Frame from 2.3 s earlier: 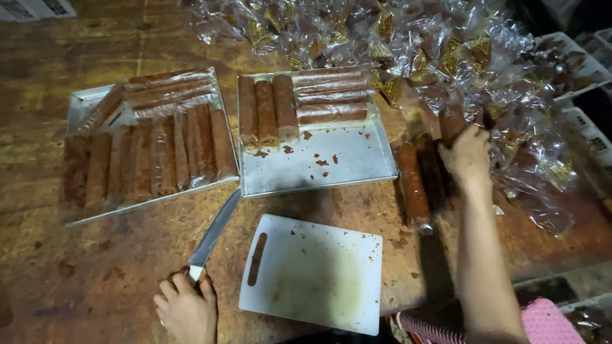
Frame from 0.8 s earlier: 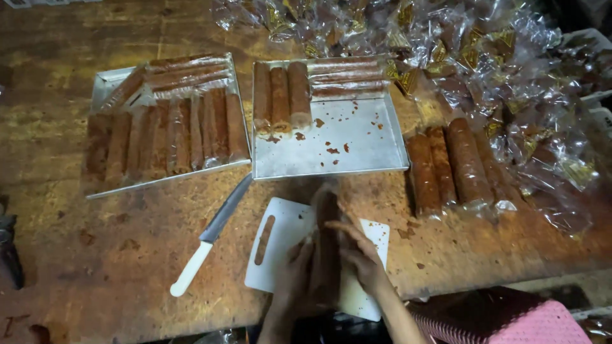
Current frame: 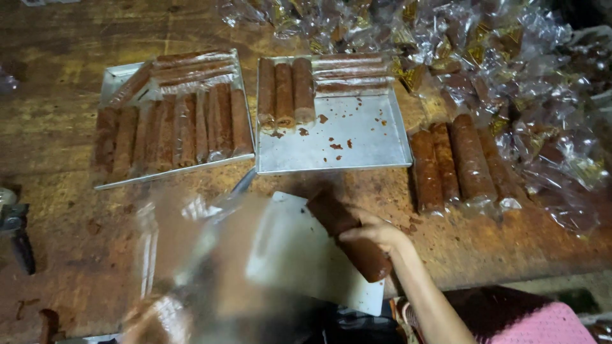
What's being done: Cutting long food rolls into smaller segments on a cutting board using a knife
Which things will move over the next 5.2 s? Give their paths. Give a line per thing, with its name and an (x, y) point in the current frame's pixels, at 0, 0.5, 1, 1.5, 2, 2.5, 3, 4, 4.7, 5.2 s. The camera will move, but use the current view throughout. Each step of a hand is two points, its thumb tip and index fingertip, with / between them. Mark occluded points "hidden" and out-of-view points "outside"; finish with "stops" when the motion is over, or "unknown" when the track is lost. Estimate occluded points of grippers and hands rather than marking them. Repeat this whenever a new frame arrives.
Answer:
white-handled knife: (212, 232) (212, 232) (212, 232) (217, 237) (286, 225) (296, 232) (299, 227) (277, 297) (290, 263) (305, 230)
brown cake roll: (349, 235) (334, 244) stops
clear plastic wrapper: (196, 263) (104, 236) outside hidden hidden hidden hidden hidden hidden hidden
right hand: (337, 242)/(332, 214) (321, 259)/(316, 226) (308, 255)/(300, 223) (311, 255)/(305, 224) (325, 260)/(311, 228) (322, 252)/(305, 232) (322, 253)/(311, 237) (304, 250)/(309, 234) (312, 253)/(309, 237) (335, 252)/(321, 236)

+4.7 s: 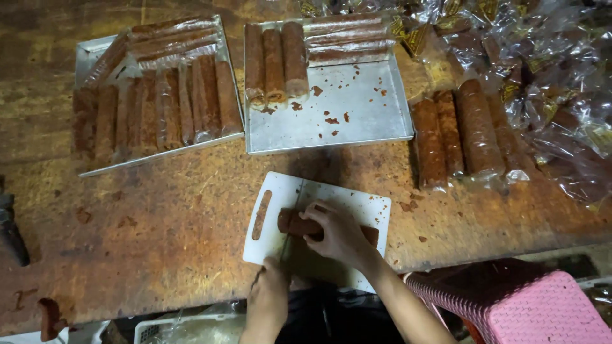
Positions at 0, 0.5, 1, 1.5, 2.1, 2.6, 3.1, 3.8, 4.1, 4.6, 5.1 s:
white-handled knife: (285, 247) (298, 213) (303, 208) (294, 245) (287, 269) (283, 279) (293, 242) (313, 213) (305, 240) (300, 258) (292, 279)
left hand: (286, 276)/(277, 274) (301, 241)/(292, 244) (290, 246)/(280, 229) (300, 284)/(285, 277) (286, 297)/(270, 301) (278, 310)/(264, 319) (295, 284)/(283, 258) (303, 247)/(302, 242) (304, 258)/(294, 264) (291, 298)/(283, 297) (289, 303)/(275, 314)
right hand: (307, 236)/(303, 220) (332, 234)/(316, 218) (324, 234)/(315, 221) (311, 233)/(314, 221) (310, 234)/(313, 218) (308, 235)/(311, 220) (316, 238)/(312, 218) (336, 237)/(323, 222) (322, 235)/(323, 222) stops

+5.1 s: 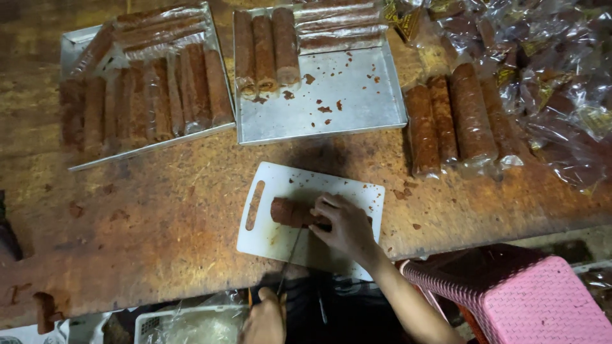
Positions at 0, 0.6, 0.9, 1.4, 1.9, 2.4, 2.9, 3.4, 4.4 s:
white-handled knife: (286, 269) (300, 233) (310, 214) (318, 212) (308, 237) (292, 274) (305, 243) (329, 210) (318, 246)
left hand: (285, 294)/(270, 305) (292, 255)/(281, 240) (303, 255)/(287, 231) (317, 235)/(305, 239) (301, 266)/(296, 268) (285, 311)/(269, 322) (303, 271)/(293, 271) (324, 237)/(319, 238) (311, 279)/(301, 285)
right hand: (311, 226)/(315, 216) (325, 230)/(321, 206) (332, 234)/(330, 209) (339, 235)/(326, 211) (326, 226)/(322, 215) (322, 222)/(321, 212) (325, 233)/(332, 210) (355, 237)/(343, 217) (338, 229)/(343, 216)

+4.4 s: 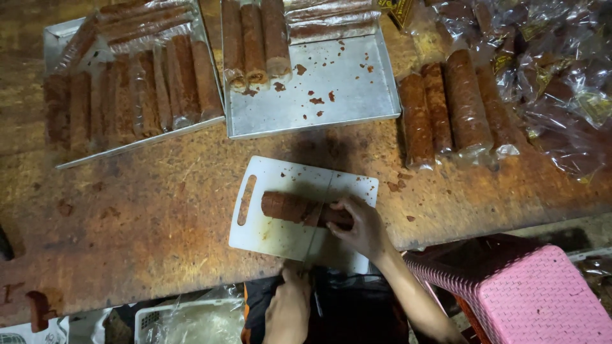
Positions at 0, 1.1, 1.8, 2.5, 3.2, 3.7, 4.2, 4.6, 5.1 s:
white-handled knife: (312, 241) (322, 216) (326, 211) (317, 243) (308, 263) (327, 223) (338, 209) (332, 224) (322, 255)
left hand: (304, 274)/(295, 280) (330, 237)/(308, 233) (318, 236)/(316, 234) (312, 269)/(305, 281) (303, 291)/(289, 303) (320, 254)/(304, 230) (332, 230)/(329, 232) (321, 256)/(321, 255) (318, 280)/(306, 298)
right hand: (331, 223)/(335, 210) (352, 226)/(345, 210) (361, 233)/(341, 213) (337, 226)/(342, 213) (336, 228)/(342, 220) (370, 240)/(348, 214) (347, 228)/(354, 219) stops

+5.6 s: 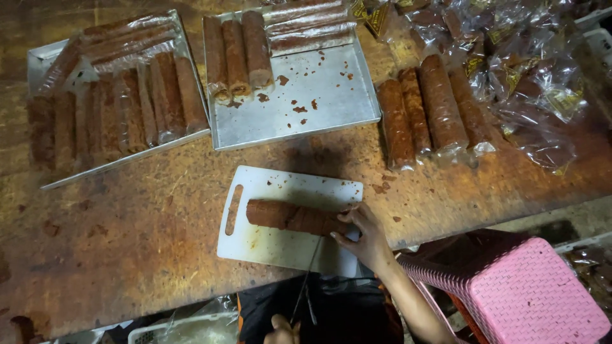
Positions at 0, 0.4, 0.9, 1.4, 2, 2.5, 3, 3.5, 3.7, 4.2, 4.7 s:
white-handled knife: (305, 282) (316, 257) (334, 224) (338, 219) (326, 249) (315, 275) (301, 254) (212, 228) (210, 233) stops
brown cake roll: (300, 219) (304, 218) (305, 216) (304, 216) (304, 218) (305, 219) (302, 217) (299, 215) (295, 215) (299, 112) (333, 109)
left hand: (300, 320)/(285, 328) (303, 296)/(300, 300) (326, 257)/(329, 245) (346, 243)/(329, 241) (314, 279)/(311, 289) (305, 317)/(287, 317) (312, 280)/(308, 263) (243, 241)/(196, 225) (274, 238)/(262, 202) (292, 131)/(281, 110) (313, 130)/(304, 108)
right hand: (332, 233)/(340, 220) (336, 235)/(344, 222) (352, 235)/(348, 213) (364, 239)/(353, 217) (347, 237)/(349, 219) (345, 232)/(352, 219) (351, 235)/(359, 219) (333, 239)/(327, 201) (321, 236)/(319, 201) (343, 128)/(329, 94) (325, 63)/(325, 43)

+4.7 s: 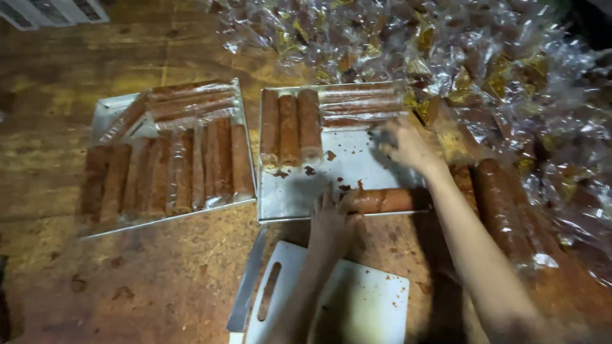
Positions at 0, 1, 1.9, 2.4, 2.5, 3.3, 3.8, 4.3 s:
white-handled knife: (239, 313) (239, 313) (239, 313) (239, 313) (239, 313) (237, 317) (292, 276) (300, 271)
brown cake roll: (361, 122) (351, 269) (361, 276) (359, 300) (361, 299) (339, 296) stops
clear plastic wrapper: (361, 122) (352, 267) (214, 343) outside outside outside stops
left hand: (363, 218)/(354, 194) (331, 285)/(357, 282) outside unknown
right hand: (379, 151)/(380, 132) (378, 256)/(372, 230) (363, 285)/(343, 285) (335, 337)/(336, 287) (342, 339)/(337, 288) (316, 335)/(315, 284) (315, 323)/(311, 292) (329, 317)/(311, 293)

